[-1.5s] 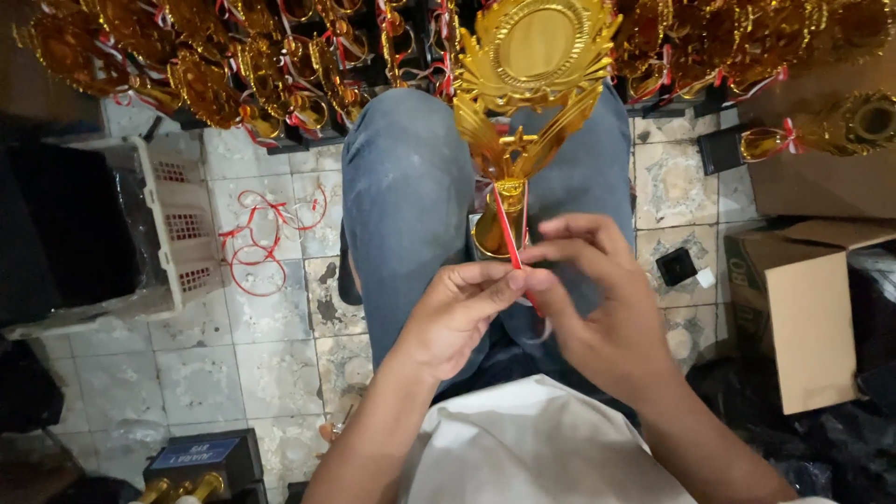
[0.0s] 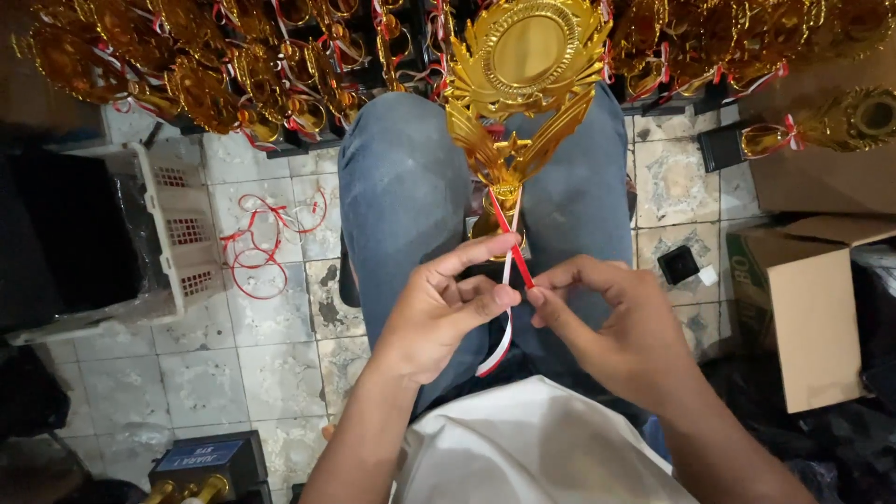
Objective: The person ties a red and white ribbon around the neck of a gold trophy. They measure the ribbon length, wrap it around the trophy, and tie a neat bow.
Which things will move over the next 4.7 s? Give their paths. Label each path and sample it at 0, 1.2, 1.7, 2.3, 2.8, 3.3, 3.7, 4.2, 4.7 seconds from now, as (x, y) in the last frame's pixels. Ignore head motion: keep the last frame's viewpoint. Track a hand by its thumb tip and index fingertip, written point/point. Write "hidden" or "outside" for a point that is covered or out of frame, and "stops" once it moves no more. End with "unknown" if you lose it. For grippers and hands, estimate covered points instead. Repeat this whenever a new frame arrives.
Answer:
red and white ribbon: (515, 252) (506, 246) (519, 244) (521, 253) (514, 248) (515, 238) (517, 234) (517, 226) (521, 233)
left hand: (511, 295)/(513, 243) (502, 307)/(503, 232) (519, 307)/(505, 248) (530, 305)/(518, 245) (516, 302)/(509, 241) (520, 305)/(511, 241) (519, 304)/(514, 242) (522, 298)/(522, 245) (526, 298)/(527, 242)
right hand: (530, 293)/(532, 303) (515, 249)/(510, 245) (539, 262)/(539, 270) (537, 273)/(529, 276) (520, 251)/(513, 243) (528, 226)/(543, 189) (529, 224)/(537, 188) (514, 227)/(515, 202) (535, 221)/(530, 211)

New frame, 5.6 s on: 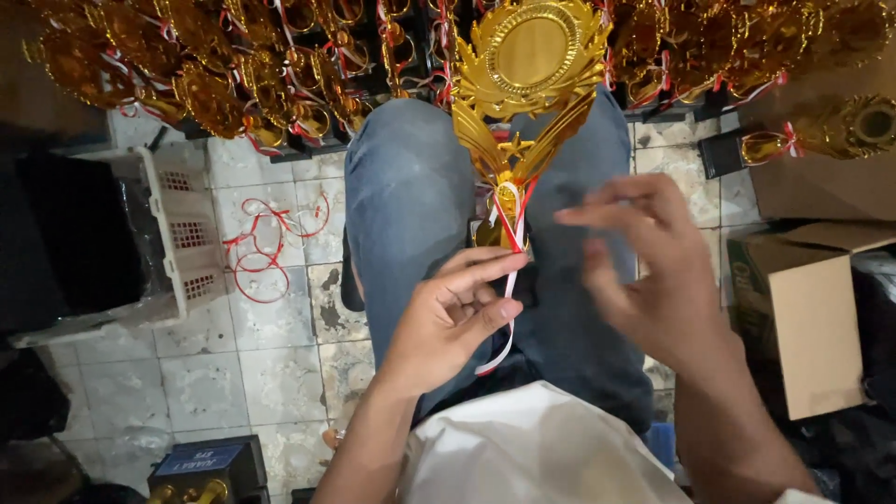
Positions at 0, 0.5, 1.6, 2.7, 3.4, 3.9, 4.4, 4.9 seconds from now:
red and white ribbon: (518, 245) (513, 241) (526, 261) (515, 249) (516, 246) (517, 227) (521, 242) (532, 237)
left hand: (516, 305)/(524, 263) (511, 304)/(519, 259) (510, 304)/(519, 255) (514, 307)/(522, 256) (514, 306)/(517, 256) (522, 300)/(523, 253) (516, 304)/(520, 254) (518, 301)/(519, 238)
right hand: (595, 239)/(565, 217) (555, 220)/(552, 208) (649, 223)/(665, 197) (523, 248)/(512, 230) (527, 225)/(537, 187) (514, 232)/(528, 192) (554, 224)/(569, 189) (599, 223)/(606, 188)

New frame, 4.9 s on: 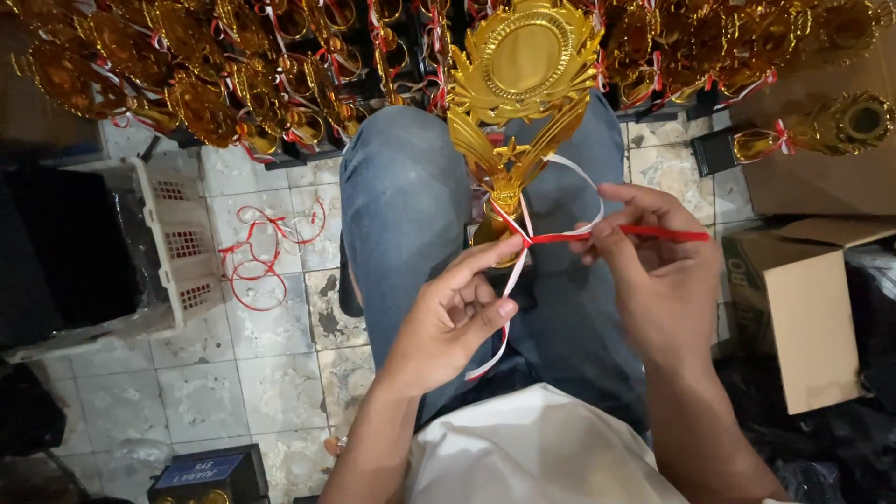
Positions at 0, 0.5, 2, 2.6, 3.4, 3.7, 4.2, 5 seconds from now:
red and white ribbon: (529, 241) (532, 239) (520, 240) (522, 241) (521, 240) (521, 244) (508, 231) (516, 241)
left hand: (517, 305)/(516, 241) (509, 289)/(520, 238) (502, 292)/(514, 240) (503, 292)/(516, 241) (503, 293)/(512, 242) (502, 296)/(514, 242) (493, 287)/(493, 218) (475, 288)/(485, 241)
right hand: (595, 225)/(601, 190) (613, 214)/(627, 187) (539, 263)/(541, 265) (540, 265)/(543, 263) (540, 267)/(549, 254) (546, 269)/(535, 258) (554, 251)/(537, 249) (580, 243)/(566, 245)

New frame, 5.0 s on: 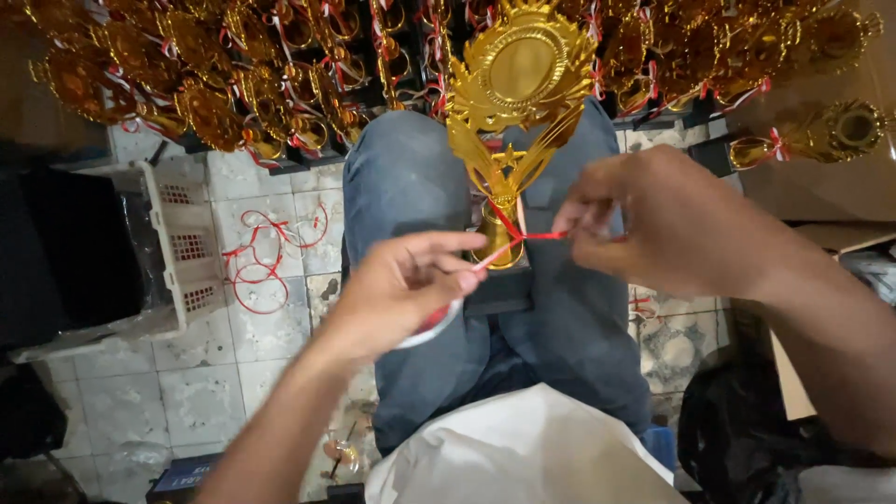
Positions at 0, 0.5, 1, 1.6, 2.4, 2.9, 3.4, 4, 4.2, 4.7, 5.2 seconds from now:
red and white ribbon: (515, 239) (506, 196) (505, 195) (508, 197) (509, 257) (514, 265) (514, 268) (507, 211) (508, 216) (503, 207) (515, 184)
left hand: (475, 285)/(485, 240) (421, 240)/(438, 214) (484, 210)/(485, 207) (463, 229)/(462, 223) (509, 346)/(513, 337) (515, 364)/(514, 350) (515, 375)/(513, 362) (404, 352)/(418, 350) (314, 289)/(336, 286) (368, 268)/(345, 204) (497, 200)/(502, 189)
right hand: (576, 241)/(563, 244) (605, 207)/(586, 205) (606, 207)/(583, 204) (603, 226)/(592, 228) (526, 336)/(512, 346) (528, 363)/(525, 371) (536, 367)/(538, 375) (633, 333)/(623, 345) (701, 236)/(706, 254) (632, 223)/(625, 215) (529, 187)/(523, 202)

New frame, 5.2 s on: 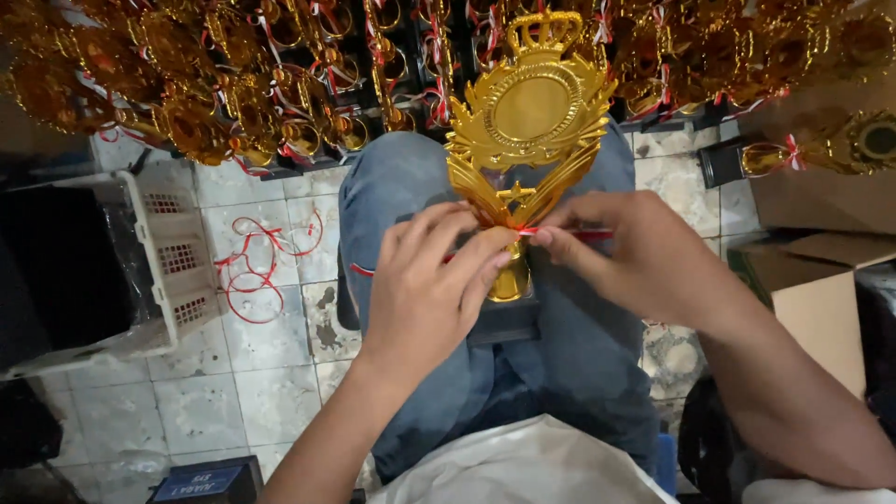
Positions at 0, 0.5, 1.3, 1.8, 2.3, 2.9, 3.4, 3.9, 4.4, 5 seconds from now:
red and white ribbon: (524, 232) (526, 237) (519, 236) (513, 238) (505, 285) (514, 310) (513, 245) (513, 233) (514, 248) (522, 240)
left hand: (503, 253)/(510, 239) (512, 234)/(505, 238) (495, 244)/(497, 229) (476, 273)/(480, 255) (498, 389)/(510, 389) (510, 421)/(530, 410) (444, 405)/(466, 401) (350, 289)/(361, 286) (439, 284)/(441, 264) (503, 235)/(482, 244)
right hand: (539, 237)/(531, 248) (538, 246)/(526, 247) (559, 251)/(550, 255) (564, 258)/(550, 257) (540, 379)/(527, 398) (549, 408)/(527, 428) (605, 392)/(587, 406) (679, 224)/(684, 239) (601, 223)/(573, 201) (544, 241)/(540, 234)

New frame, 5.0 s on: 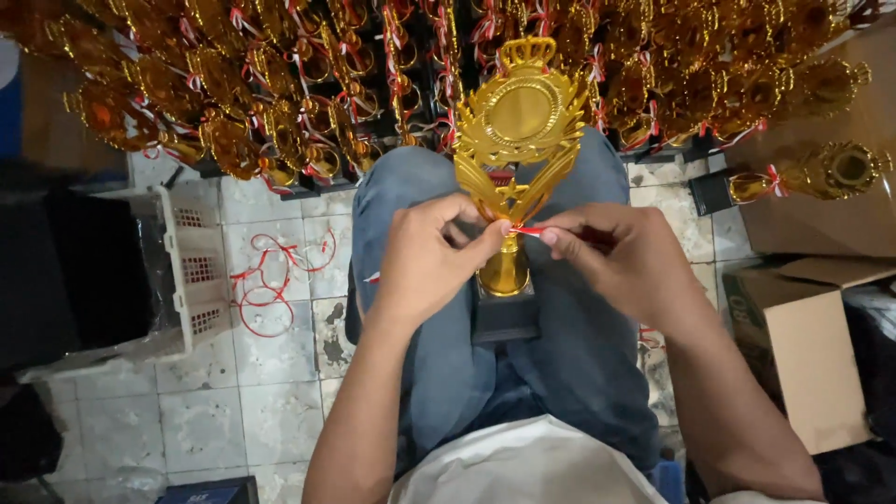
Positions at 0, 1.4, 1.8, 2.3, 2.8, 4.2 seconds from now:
red and white ribbon: (521, 230) (524, 227) (539, 229) (516, 222) (515, 217) (538, 227)
left hand: (504, 225)/(486, 235) (499, 223)/(484, 230) (539, 222)/(509, 229) (483, 228)/(485, 232) (443, 213)/(472, 221) (460, 247)/(522, 214)
right hand: (539, 230)/(537, 226) (558, 228)/(554, 218) (569, 239)/(559, 235) (573, 217)/(560, 216) (570, 224)/(558, 223) (565, 252)/(554, 256)

